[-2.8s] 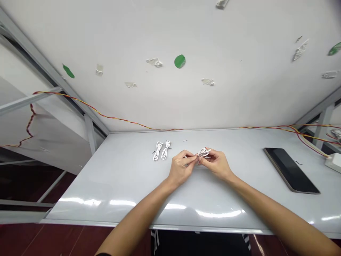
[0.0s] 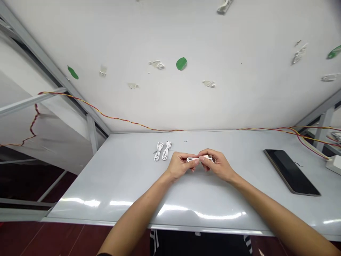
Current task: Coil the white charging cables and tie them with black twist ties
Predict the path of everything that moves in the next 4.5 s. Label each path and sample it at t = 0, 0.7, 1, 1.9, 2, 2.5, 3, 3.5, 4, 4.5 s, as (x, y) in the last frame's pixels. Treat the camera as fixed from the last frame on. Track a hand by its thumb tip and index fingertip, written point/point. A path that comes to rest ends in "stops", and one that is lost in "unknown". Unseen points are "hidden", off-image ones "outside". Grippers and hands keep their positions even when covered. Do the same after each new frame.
white charging cable: (199, 159) (200, 158) (200, 159) (201, 159) (201, 160) (201, 160) (202, 161) (199, 162) (180, 149) (175, 148)
left hand: (201, 162)/(201, 158) (201, 161)/(201, 156) (202, 161)/(202, 158) (200, 160)/(200, 160) (200, 160)/(201, 160) (202, 164)/(204, 160) (201, 162)/(204, 160) (199, 165)/(201, 162) (179, 153)/(177, 154) (175, 152)/(173, 154)
right hand: (200, 158)/(198, 159) (203, 155)/(204, 156) (202, 155)/(203, 156) (201, 163)/(197, 160) (201, 162)/(197, 159) (202, 161)/(199, 160) (202, 162)/(198, 162) (199, 165)/(195, 162) (202, 155)/(198, 150) (202, 158)/(197, 153)

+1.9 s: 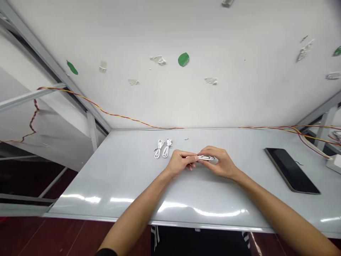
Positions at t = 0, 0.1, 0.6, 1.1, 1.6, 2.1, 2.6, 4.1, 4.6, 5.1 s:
white charging cable: (201, 158) (201, 158) (202, 159) (202, 159) (199, 160) (180, 148) (176, 147) (172, 145) (172, 143) (171, 146)
left hand: (201, 159)/(200, 159) (201, 158)/(202, 158) (203, 163)/(205, 158) (202, 161)/(205, 159) (200, 164)/(202, 161) (179, 151)/(178, 152) (176, 150)/(174, 152) (171, 148)/(169, 144) (178, 147)/(176, 143) (208, 178)/(199, 151)
right hand: (201, 161)/(197, 158) (202, 160)/(198, 158) (203, 160)/(200, 159) (202, 160)/(198, 160) (199, 164)/(195, 160) (202, 154)/(199, 149) (202, 157)/(197, 152) (202, 156)/(198, 152) (202, 155)/(198, 151) (197, 167)/(195, 149)

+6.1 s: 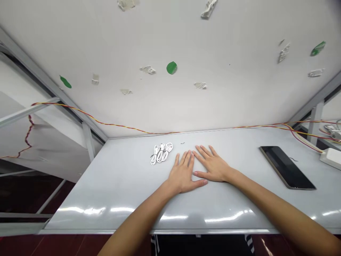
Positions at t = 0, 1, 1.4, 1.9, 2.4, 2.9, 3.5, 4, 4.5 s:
white charging cable: (167, 151) (167, 151) (167, 151) (167, 151) (167, 151) (170, 148) (195, 157) (197, 159) (198, 162)
black twist tie: hidden hidden hidden hidden hidden hidden (195, 157) (197, 163) (198, 163)

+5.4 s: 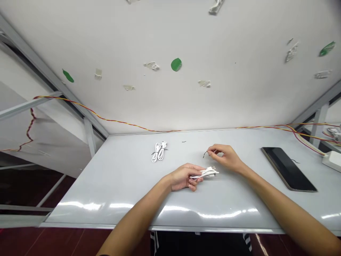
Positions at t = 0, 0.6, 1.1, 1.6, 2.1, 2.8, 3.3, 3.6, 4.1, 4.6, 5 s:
white charging cable: (205, 174) (199, 161) (203, 155) (224, 148) (235, 157) stops
white charging cable: (162, 151) (162, 151) (162, 151) (165, 146) (197, 155) (202, 158) (200, 158) (203, 164) (201, 159) (197, 163) (205, 158)
black twist tie: (205, 154) (213, 148) (219, 143) stops
black twist tie: (164, 149) (164, 149) (164, 149) (177, 151) (194, 154) (197, 158) (199, 161) (199, 162) (200, 161) (196, 156) (193, 153)
left hand: (205, 176)/(210, 176) (201, 161)/(199, 169) (190, 154)/(188, 150) (166, 153)/(163, 153) (196, 157)/(195, 156) (194, 161)/(197, 161) (195, 162)/(198, 163) (198, 162)/(199, 165) (200, 162)/(198, 163) (197, 168)/(197, 165) (191, 154)/(190, 157)
right hand: (210, 152)/(208, 155) (215, 147)/(210, 140) (206, 157)/(208, 158) (224, 151)/(228, 156) (203, 157)/(198, 152) (201, 162)/(197, 161) (202, 164)/(198, 148) (205, 164)/(196, 163) (200, 167)/(195, 155) (205, 165)/(194, 162) (206, 160)/(198, 160)

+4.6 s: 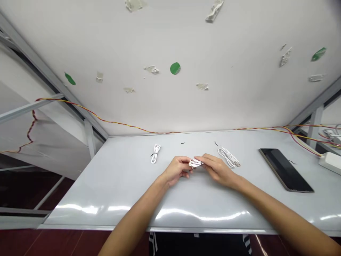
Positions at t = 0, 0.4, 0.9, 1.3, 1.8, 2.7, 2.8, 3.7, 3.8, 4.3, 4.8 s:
white charging cable: (196, 163) (203, 159) (214, 152) (216, 153) (221, 156) stops
white charging cable: (156, 154) (156, 154) (156, 154) (156, 154) (161, 149) (200, 158) (201, 158) (201, 162) (201, 162) (198, 157) (196, 157)
black twist tie: (195, 157) (192, 153) (195, 152) (204, 155) (226, 145) stops
black twist tie: (155, 154) (155, 154) (155, 154) (155, 154) (169, 156) (197, 159) hidden hidden hidden (198, 162) (197, 160)
left hand: (196, 168)/(196, 166) (190, 155)/(189, 158) (191, 154)/(190, 156) (196, 164)/(197, 161) (162, 158)/(164, 149) (194, 163)/(196, 163) (193, 163)/(196, 164) (199, 164)/(201, 166) (199, 163)/(200, 167) (196, 162)/(198, 164) (193, 160)/(195, 163)
right hand: (204, 165)/(193, 162) (205, 161)/(197, 161) (215, 159)/(217, 159) (209, 153)/(204, 156) (230, 139)/(228, 136) (200, 160)/(200, 164) (203, 156)/(199, 163) (204, 161)/(198, 163) (206, 161)/(197, 163) (199, 166)/(193, 156) (201, 163)/(197, 167)

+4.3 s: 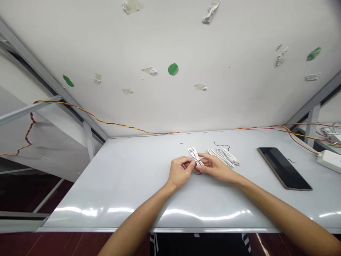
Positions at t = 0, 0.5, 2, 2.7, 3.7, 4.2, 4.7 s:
white charging cable: (196, 158) (195, 158) (210, 159) (200, 164) (197, 166) stops
black twist tie: (197, 162) (196, 161) (228, 143) stops
left hand: (195, 163)/(197, 165) (192, 161)/(194, 163) (195, 164)/(197, 163) (197, 168)/(195, 160) (190, 165)/(191, 159) (190, 171)/(192, 167) (187, 168)/(189, 168)
right hand: (197, 167)/(192, 157) (200, 163)/(196, 167) (231, 141)/(230, 138) (200, 165)/(202, 167) (207, 160)/(205, 165) stops

